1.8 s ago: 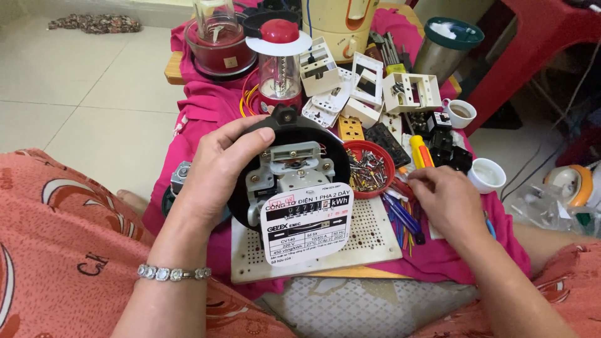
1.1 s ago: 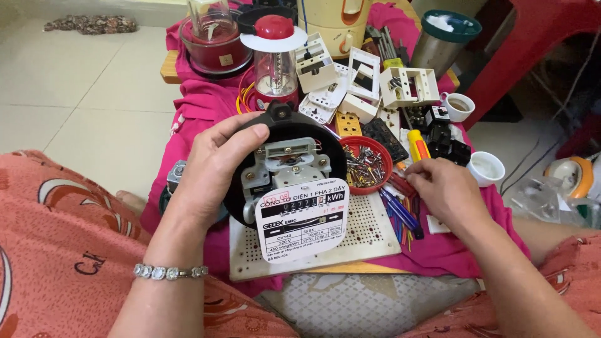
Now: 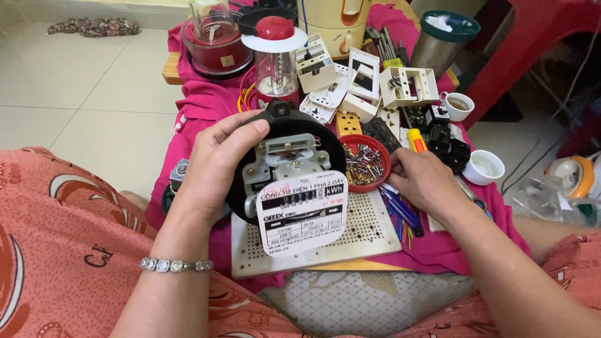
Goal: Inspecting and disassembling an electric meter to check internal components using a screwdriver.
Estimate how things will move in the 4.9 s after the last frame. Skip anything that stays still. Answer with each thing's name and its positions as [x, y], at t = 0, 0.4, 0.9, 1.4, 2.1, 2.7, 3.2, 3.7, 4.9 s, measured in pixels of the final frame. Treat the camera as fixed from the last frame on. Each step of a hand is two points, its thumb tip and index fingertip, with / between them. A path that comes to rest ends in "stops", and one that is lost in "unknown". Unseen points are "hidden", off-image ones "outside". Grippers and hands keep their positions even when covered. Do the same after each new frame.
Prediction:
black electric meter with white faceplate: [289, 178] [285, 174] [279, 167] [281, 159] stops
long screwdriver with red handle: hidden hidden [403, 170] [402, 167] [403, 176] [426, 221] [413, 238] [406, 232] [416, 234]
left hand: [259, 127]/[269, 118] [256, 115]/[256, 132] [244, 108]/[244, 127] [237, 106]/[237, 114] [237, 113]/[244, 107] stops
right hand: [392, 178]/[396, 171] [388, 177]/[394, 167] [397, 175]/[399, 159] [403, 175]/[400, 159] [407, 177]/[404, 174] [421, 211]/[402, 203] [420, 245]/[394, 224] [409, 238]/[388, 221] [421, 243]/[400, 225]

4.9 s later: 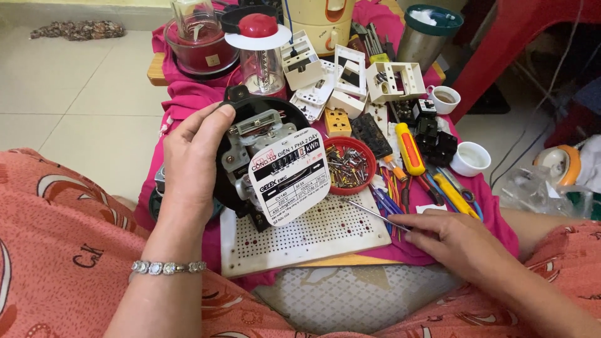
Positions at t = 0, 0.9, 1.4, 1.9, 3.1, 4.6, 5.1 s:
long screwdriver with red handle: [407, 230] [406, 231] [406, 230] [403, 224] [383, 214] [370, 197] [373, 211]
right hand: [411, 239]/[390, 221] [418, 237]/[387, 218] [415, 237]/[385, 216] [411, 229]/[387, 215] [367, 220]/[364, 211] [369, 198]/[359, 186] [369, 216]/[350, 199]

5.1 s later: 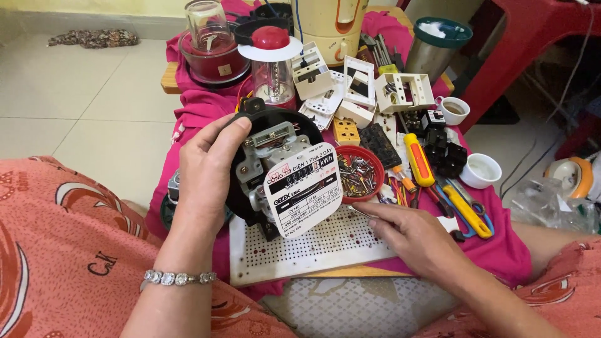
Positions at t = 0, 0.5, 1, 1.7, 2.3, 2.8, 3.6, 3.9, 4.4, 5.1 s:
right hand: [376, 226]/[357, 208] [373, 226]/[362, 215] [375, 229]/[362, 215] [376, 229]/[362, 214] [375, 230]/[357, 215] [374, 227]/[357, 216] [382, 225]/[368, 212] [385, 225]/[365, 210] [382, 225]/[365, 212] [386, 229]/[373, 217]

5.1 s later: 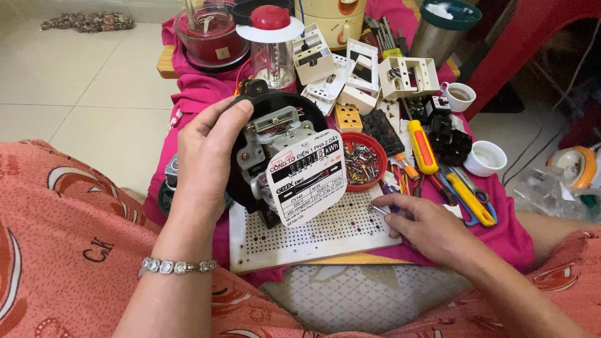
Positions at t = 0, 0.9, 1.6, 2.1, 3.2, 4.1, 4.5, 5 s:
long screwdriver with red handle: [393, 216] [379, 211] [379, 216] [379, 213] [375, 274] [425, 130] [426, 140] [421, 138]
left hand: [240, 109]/[249, 103] [243, 108]/[251, 102] [244, 110]/[253, 104] [246, 110]/[255, 105] [255, 105]/[247, 96] [260, 108]/[254, 99] stops
right hand: [389, 218]/[376, 206] [369, 215]/[358, 201] [374, 222]/[359, 208] [378, 218]/[358, 207] [380, 221]/[372, 212] [375, 195]/[372, 183] [375, 186]/[369, 181] [372, 188]/[366, 183]

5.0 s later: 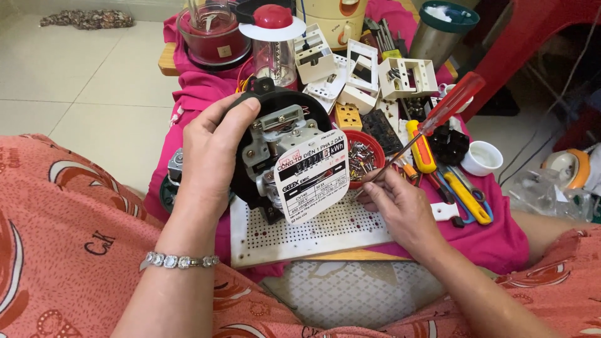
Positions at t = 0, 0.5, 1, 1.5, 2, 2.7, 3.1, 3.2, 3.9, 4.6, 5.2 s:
long screwdriver with red handle: [419, 136] [408, 138] [392, 143] [432, 145] [429, 144] [499, 130] [424, 190] [421, 198] [415, 220] [409, 220] [426, 227]
left hand: [262, 106]/[255, 97] [262, 106]/[255, 97] [259, 105]/[253, 96] [261, 106]/[255, 97] [260, 107]/[253, 98] [250, 104]/[255, 100] [252, 105]/[257, 100] [251, 105]/[258, 100] [249, 105]/[256, 98] [245, 107]/[253, 100] [241, 104]/[250, 99]
right hand: [370, 185]/[364, 181] [368, 188]/[361, 182] [366, 191]/[361, 189] [372, 188]/[367, 183] [373, 189]/[369, 185] [414, 139]/[405, 139] [391, 159]/[383, 159] [392, 163]/[383, 163] [374, 206]/[360, 210] [422, 223]/[419, 221] [432, 241]/[422, 225]

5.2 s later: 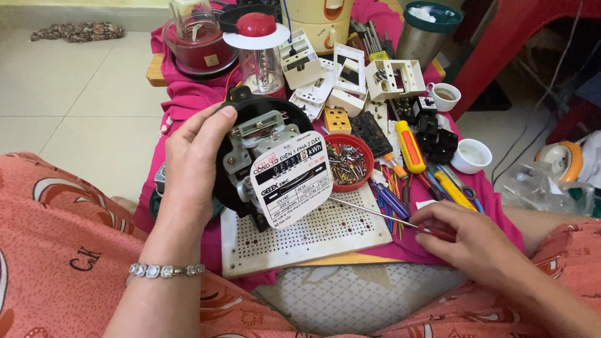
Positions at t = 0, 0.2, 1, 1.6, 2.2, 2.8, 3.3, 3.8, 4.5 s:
long screwdriver with red handle: [416, 227] [429, 233] [442, 236] [424, 232] [431, 219] [426, 219] [434, 222] [432, 228] [427, 229]
right hand: [423, 241]/[413, 225] [434, 243]/[420, 231] [448, 246]/[434, 235] [436, 240]/[413, 228] [442, 225]/[427, 223] [433, 226]/[419, 220] [438, 232]/[425, 222] [439, 238]/[423, 230] [434, 238]/[419, 229]

